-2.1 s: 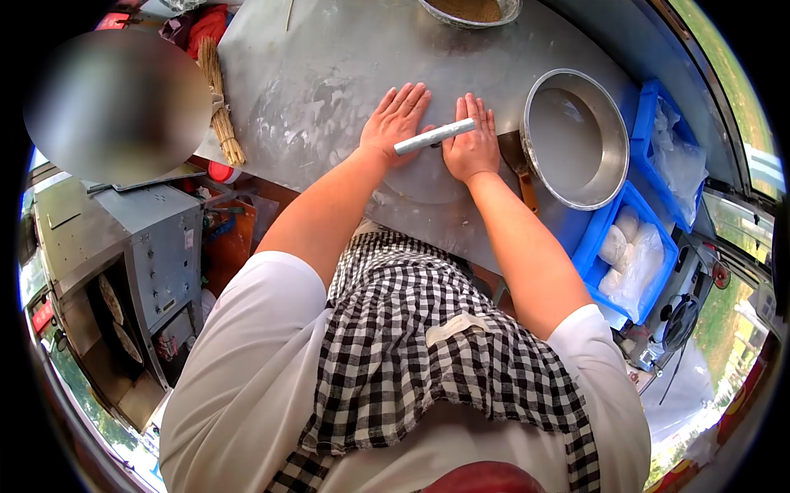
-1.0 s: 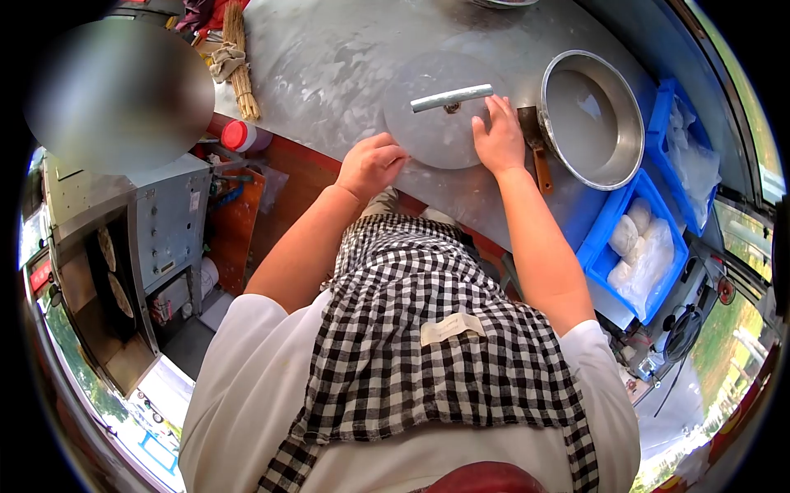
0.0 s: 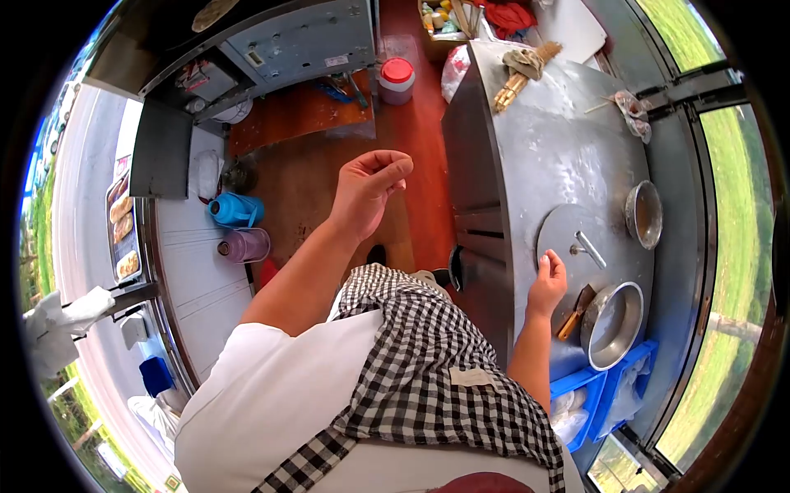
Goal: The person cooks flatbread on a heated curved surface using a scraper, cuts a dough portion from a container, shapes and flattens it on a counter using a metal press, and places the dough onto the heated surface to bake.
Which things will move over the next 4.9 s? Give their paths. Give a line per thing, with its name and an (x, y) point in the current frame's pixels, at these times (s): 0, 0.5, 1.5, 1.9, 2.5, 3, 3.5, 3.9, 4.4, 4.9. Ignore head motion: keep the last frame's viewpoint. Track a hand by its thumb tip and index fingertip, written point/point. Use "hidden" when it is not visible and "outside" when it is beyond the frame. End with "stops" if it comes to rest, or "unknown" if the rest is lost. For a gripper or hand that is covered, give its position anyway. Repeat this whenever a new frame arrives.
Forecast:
tiny piece of straw: (383, 196) (247, 213) hidden hidden hidden hidden hidden hidden hidden hidden
left hand: (405, 164)/(406, 160) (247, 226)/(249, 223) (279, 327)/(280, 328) (274, 317)/(278, 319) (277, 310)/(278, 312) (293, 305)/(291, 308) (286, 280)/(288, 285) (317, 244)/(316, 252) (384, 167)/(380, 160) (561, 201)/(572, 195)
right hand: (545, 257)/(548, 251) (438, 221)/(440, 219) (381, 263)/(387, 260) (402, 275)/(406, 274) (414, 268)/(418, 267) (419, 250)/(424, 248) (465, 217)/(468, 211) (533, 210)/(533, 204) (557, 241)/(559, 238) (579, 269)/(586, 269)

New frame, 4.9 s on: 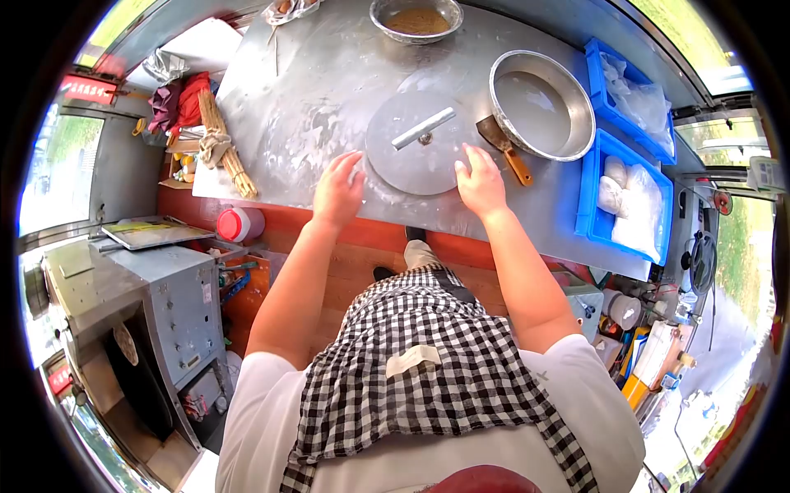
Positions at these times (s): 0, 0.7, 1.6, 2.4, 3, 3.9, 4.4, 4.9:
left hand: (361, 176)/(357, 155) (424, 148)/(407, 109) (426, 139)/(411, 99) (426, 145)/(421, 108) (427, 146)/(419, 107) unknown
right hand: (459, 163)/(465, 146) (440, 134)/(449, 106) (431, 123)/(442, 97) (437, 124)/(443, 102) stops

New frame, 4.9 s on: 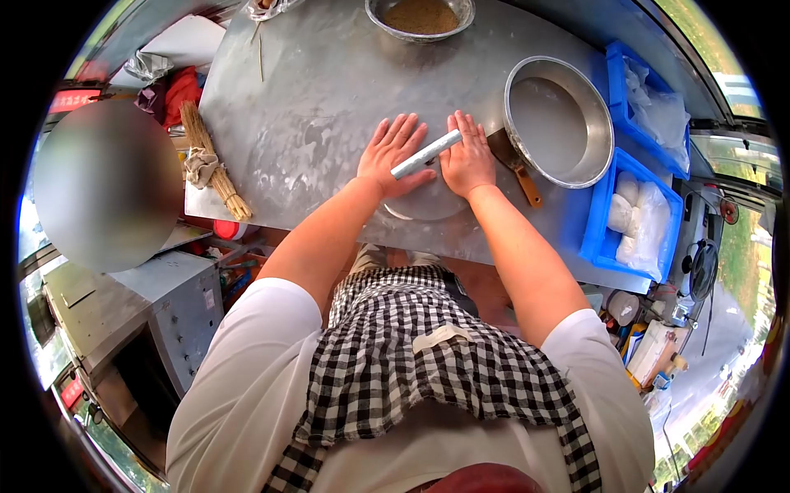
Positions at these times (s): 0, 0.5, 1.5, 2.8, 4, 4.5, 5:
round metal press with bar handle: (428, 161) (428, 160) (303, 112) (284, 144) stops
flattened round of white dough: hidden hidden (424, 163) (422, 162) (381, 156) (350, 222) (268, 300)
left hand: (431, 171)/(422, 125) (393, 135)/(388, 119) (298, 107)/(288, 103) (395, 213)/(391, 166) (379, 162)/(387, 154) (328, 214)/(350, 191) (247, 300)/(254, 268)
right hand: (444, 147)/(453, 117) (444, 150)/(457, 119) (479, 185)/(490, 167) (458, 157)/(463, 157) (374, 187)/(384, 186) (342, 280)/(354, 273) (286, 365)/(286, 350)

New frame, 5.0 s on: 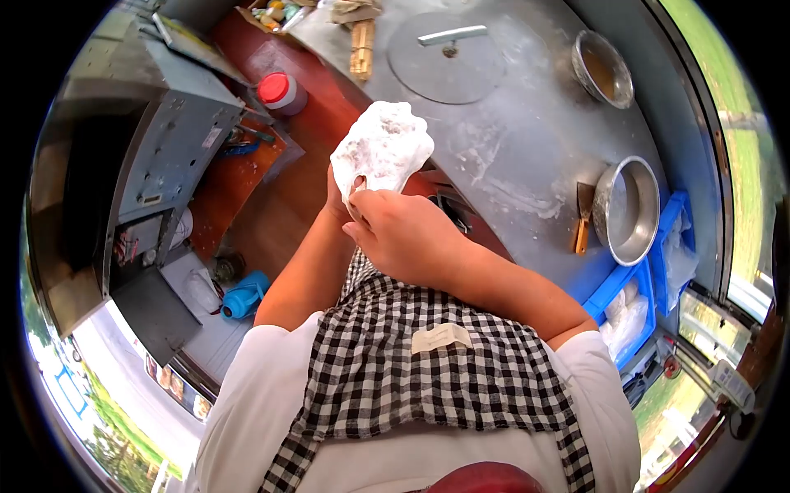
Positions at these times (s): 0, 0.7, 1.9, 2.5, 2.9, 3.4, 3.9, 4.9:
flattened round of white dough: (381, 150) (111, 243) (89, 201) (94, 192) (81, 198) (84, 192) (85, 186) (85, 173)
left hand: (364, 131)/(397, 111) (93, 249)/(91, 223) (87, 188)/(80, 182) (85, 182)/(78, 182) (86, 206)/(78, 199) (91, 203)/(80, 200) (90, 209)/(78, 208) (100, 174)/(87, 160)
right hand: (353, 229)/(362, 214) (147, 275)/(146, 263) (104, 209)/(104, 203) (105, 205)/(107, 200) (108, 204)/(109, 198) (109, 207)/(111, 201) (113, 204)/(114, 198) (119, 197)/(119, 190)

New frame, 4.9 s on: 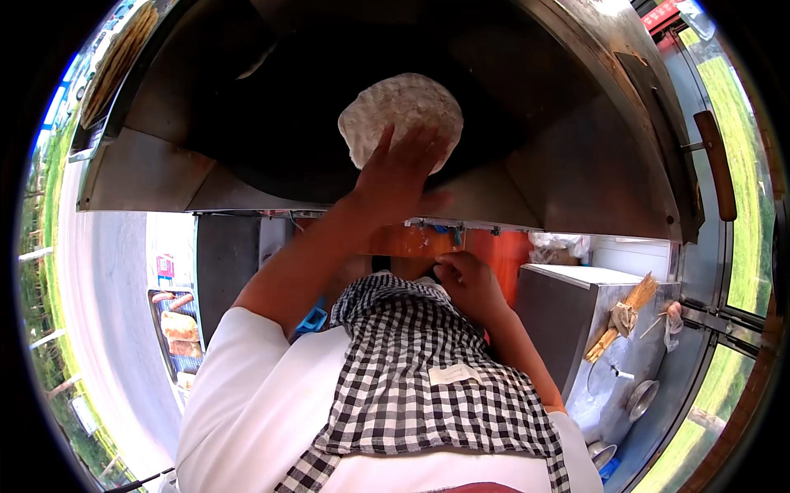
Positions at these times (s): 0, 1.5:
flattened round of white dough: (401, 123) (427, 114)
left hand: (444, 199)/(443, 138) (454, 160)/(442, 107)

